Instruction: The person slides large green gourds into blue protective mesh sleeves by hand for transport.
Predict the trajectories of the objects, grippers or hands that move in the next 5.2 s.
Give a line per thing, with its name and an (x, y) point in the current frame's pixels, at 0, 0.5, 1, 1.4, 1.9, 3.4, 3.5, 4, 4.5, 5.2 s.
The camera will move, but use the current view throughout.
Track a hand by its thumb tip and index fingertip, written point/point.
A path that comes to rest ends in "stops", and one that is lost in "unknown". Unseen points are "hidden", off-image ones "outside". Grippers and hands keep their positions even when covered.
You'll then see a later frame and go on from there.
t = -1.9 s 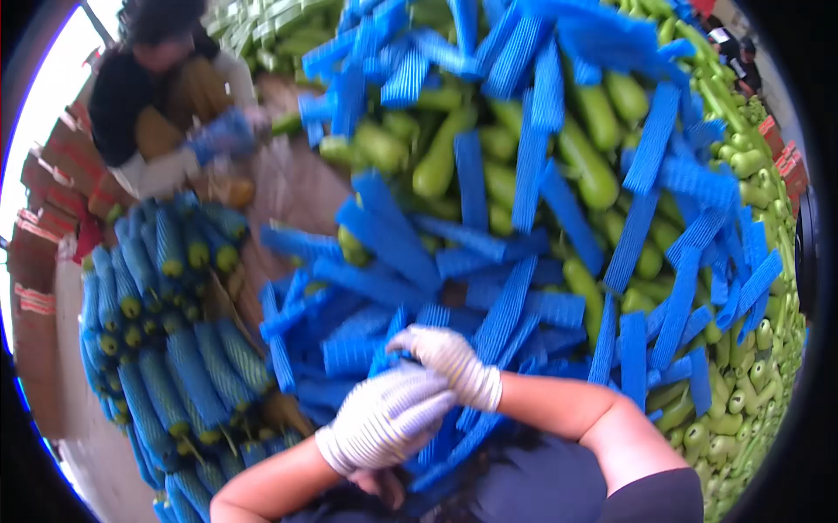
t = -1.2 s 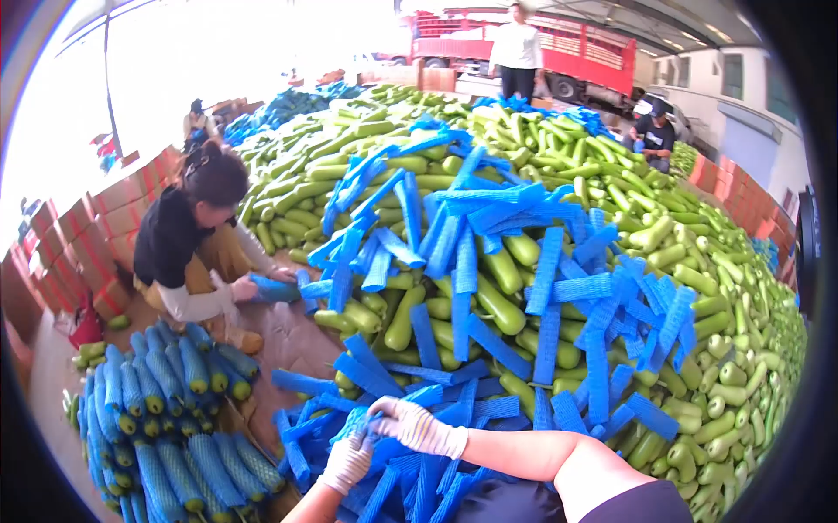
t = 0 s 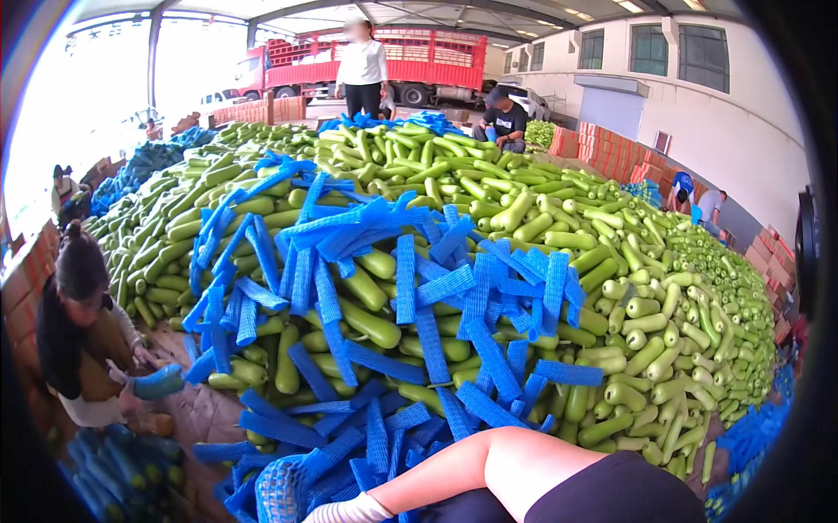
blue mesh sleeve: (281, 486) (281, 500) (278, 510) (327, 516) (301, 519) (298, 519) (296, 517) (301, 505) (292, 467) (333, 520)
green gourd: hidden hidden hidden hidden hidden (296, 473) (299, 473) (299, 468) (294, 468) (335, 518)
left hand: (299, 449)/(305, 430) (278, 465)/(277, 446) (277, 461)/(275, 447) (333, 452)/(324, 429) (326, 498)/(300, 467) (307, 484)/(299, 478) (303, 487)/(298, 482) (298, 481)/(307, 477) (306, 499)/(296, 483) outside/(293, 514)
right hand: outside outside (316, 517)/(307, 521) outside (316, 417)/(307, 406) (305, 483)/(306, 498) (296, 485)/(298, 491) (294, 466)/(297, 469) (314, 437)/(314, 439) (314, 491)/(324, 517)

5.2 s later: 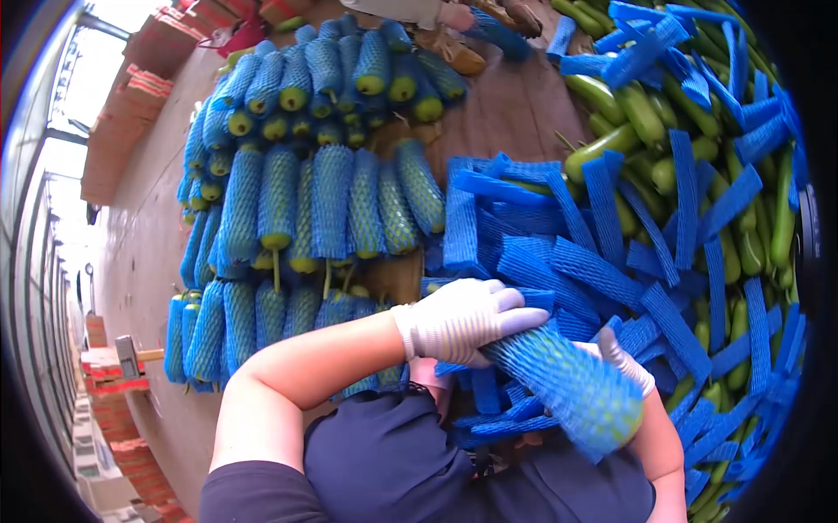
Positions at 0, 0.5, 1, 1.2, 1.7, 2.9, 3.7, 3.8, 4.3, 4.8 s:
blue mesh sleeve: (566, 386) (196, 204) (207, 216) (246, 174) hidden hidden hidden hidden hidden hidden
green gourd: (571, 388) (197, 202) (207, 216) (246, 174) hidden hidden hidden hidden hidden hidden
blue mesh sleeve: hidden hidden hidden (592, 266) (587, 260) (631, 293) (572, 294) (569, 296) (505, 288) (488, 302)
left hand: (485, 357)/(541, 316) (202, 256)/(180, 232) (201, 249)/(191, 239) (248, 198)/(242, 172) (572, 256)/(570, 232) (594, 309)/(606, 294) (594, 287)/(609, 273) (596, 286)/(610, 273) (553, 279)/(567, 268) (540, 292)/(549, 263)
right hand: (600, 333)/(548, 345) (632, 319)/(595, 316) (604, 325)/(587, 313) (586, 301)/(591, 273) (607, 278)/(610, 256) (592, 329)/(596, 318) (545, 383)/(541, 367) (542, 386)/(538, 371) (733, 260)/(744, 247) (698, 253)/(720, 225)

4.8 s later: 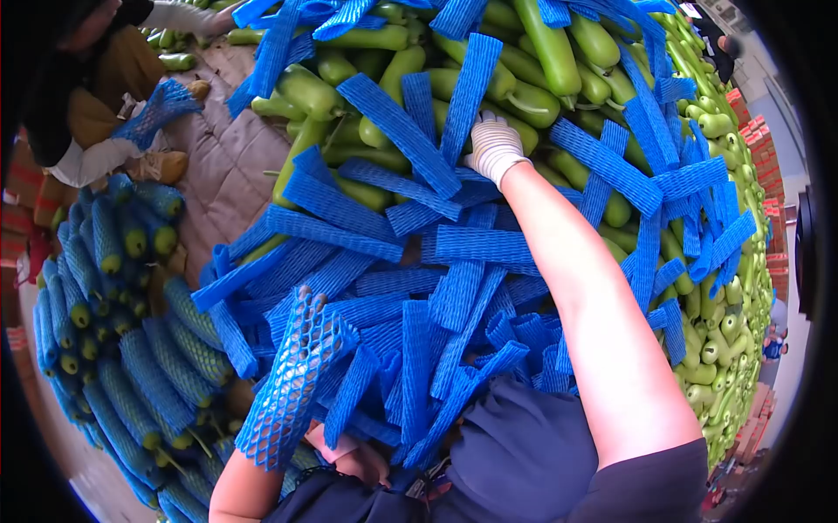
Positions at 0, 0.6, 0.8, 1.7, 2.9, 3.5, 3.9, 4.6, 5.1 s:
blue mesh sleeve: (295, 379) (288, 401) (300, 412) (279, 412) (334, 386) (201, 464) (100, 467) hidden hidden
green gourd: (511, 131) (495, 214) (456, 263) (299, 335) (318, 372) (187, 457) (104, 475) hidden hidden
left hand: (328, 335)/(318, 304) (324, 358)/(330, 335) (350, 397)/(340, 337) (268, 390)/(278, 352) (282, 366)/(320, 329) (149, 458)/(184, 416) (105, 501)/(102, 487) (254, 368)/(238, 332) (248, 318)/(238, 297)
right hand: (468, 159)/(475, 114) (554, 244)/(502, 245) (497, 302)/(442, 299) (292, 337)/(290, 333) (357, 405)/(323, 347) (356, 387)/(352, 349) (356, 392)/(351, 357) (354, 324)/(336, 298) (349, 321)/(332, 300)

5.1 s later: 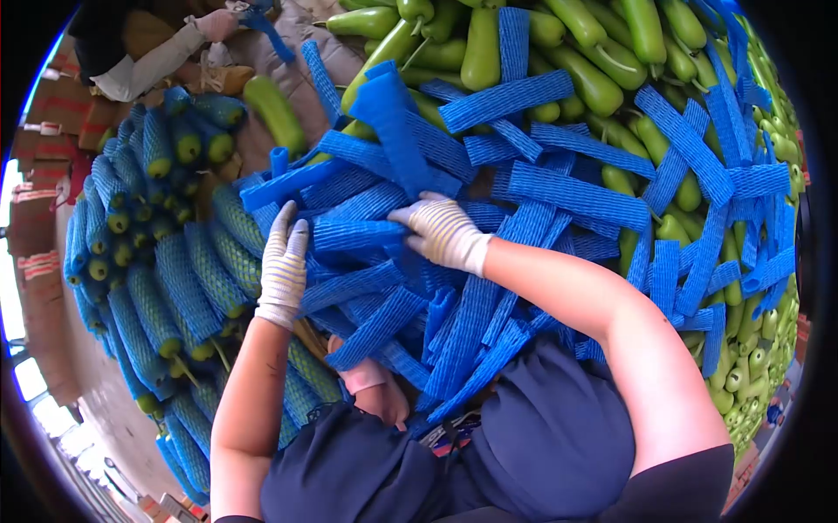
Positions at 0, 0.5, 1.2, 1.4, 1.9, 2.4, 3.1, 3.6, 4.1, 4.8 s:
blue mesh sleeve: (356, 237) (365, 266) (365, 224) (377, 217) (379, 218) (372, 266) (346, 301) (349, 321) (335, 317) (331, 344)
green gourd: (574, 18) (574, 18) (574, 18) (574, 18) (574, 18) (574, 18) (574, 18) (565, 1) (443, 260) (398, 228)
left hand: (300, 223)/(292, 202) (350, 268)/(354, 247) (425, 326)/(447, 304) (393, 290)/(393, 258) (392, 267)/(393, 237) (398, 268)/(404, 239) (382, 279)/(386, 253) (407, 289)/(379, 233) (385, 285)/(394, 267) (377, 347)/(368, 300)
right hand: (407, 242)/(393, 217) (393, 292)/(378, 221) (408, 266)/(400, 252) (416, 240)/(409, 230) (386, 314)/(371, 302) (372, 388)/(364, 379) (468, 202)/(462, 174) (574, 27)/(596, 24) (504, 294)/(475, 272) (379, 296)/(378, 260)

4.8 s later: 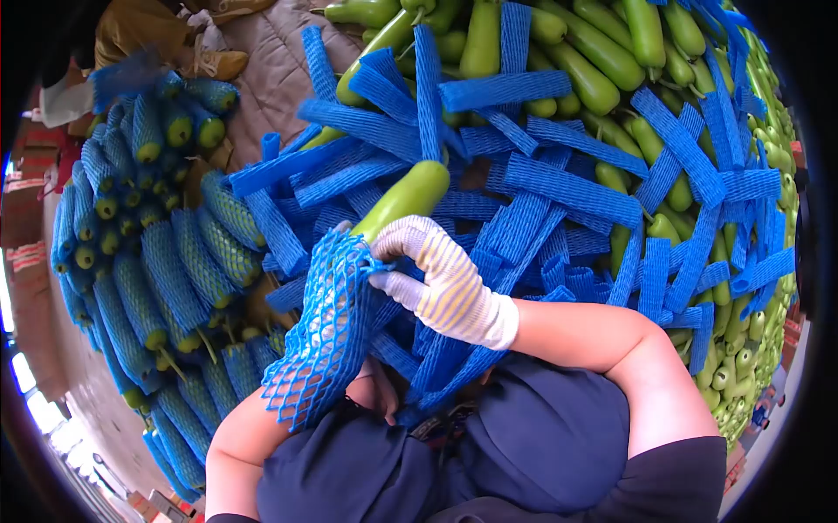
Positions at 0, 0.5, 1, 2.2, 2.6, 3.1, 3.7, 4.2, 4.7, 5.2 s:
blue mesh sleeve: (325, 333) (375, 273) (394, 257) (402, 256) (418, 225) (405, 233) (295, 282) (240, 309) (81, 337) hidden
green gourd: (393, 216) (385, 254) (397, 251) (403, 260) (418, 234) (405, 237) (295, 278) (238, 306) (82, 336) hidden
left hand: (370, 337)/(361, 289) (385, 303)/(387, 263) (355, 290)/(370, 268) (387, 286)/(344, 230) (412, 318)/(407, 269) (343, 265)/(347, 222) (226, 241)/(304, 212) (187, 282)/(248, 264) (95, 343)/(66, 328) (149, 291)/(138, 269)
right hand: (376, 283)/(376, 247) (417, 190)/(423, 187) (439, 183)/(445, 183) (444, 248)/(394, 245) (445, 197)/(394, 215) (425, 227)/(393, 210) (382, 369)/(383, 345) (415, 388)/(401, 356) (410, 363)/(397, 336) (374, 280)/(345, 244)

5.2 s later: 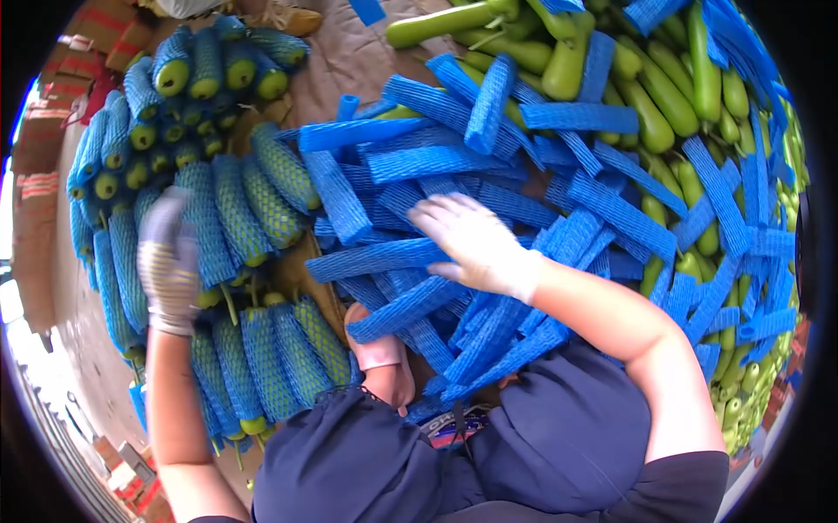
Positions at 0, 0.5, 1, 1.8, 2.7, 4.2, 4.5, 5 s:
blue mesh sleeve: hidden (495, 260) (503, 256) (496, 271) (506, 232) (385, 270) (390, 266) (434, 290)
green gourd: (733, 92) (733, 92) (733, 92) (733, 92) (733, 92) (733, 89) (729, 83) (706, 193)
left hand: (187, 230)/(180, 202) (458, 273)/(479, 236) (477, 266)/(495, 234) (477, 278)/(466, 271) (463, 260)/(470, 215) (438, 244)/(409, 184) (438, 229)/(427, 197) (498, 291)/(470, 189)
right hand: (441, 263)/(421, 221) (532, 253)/(505, 232) (527, 288)/(520, 261) (527, 262)/(528, 247) (468, 319)/(469, 298) (728, 103)/(750, 97) (722, 92)/(745, 86) (717, 236)/(682, 195)

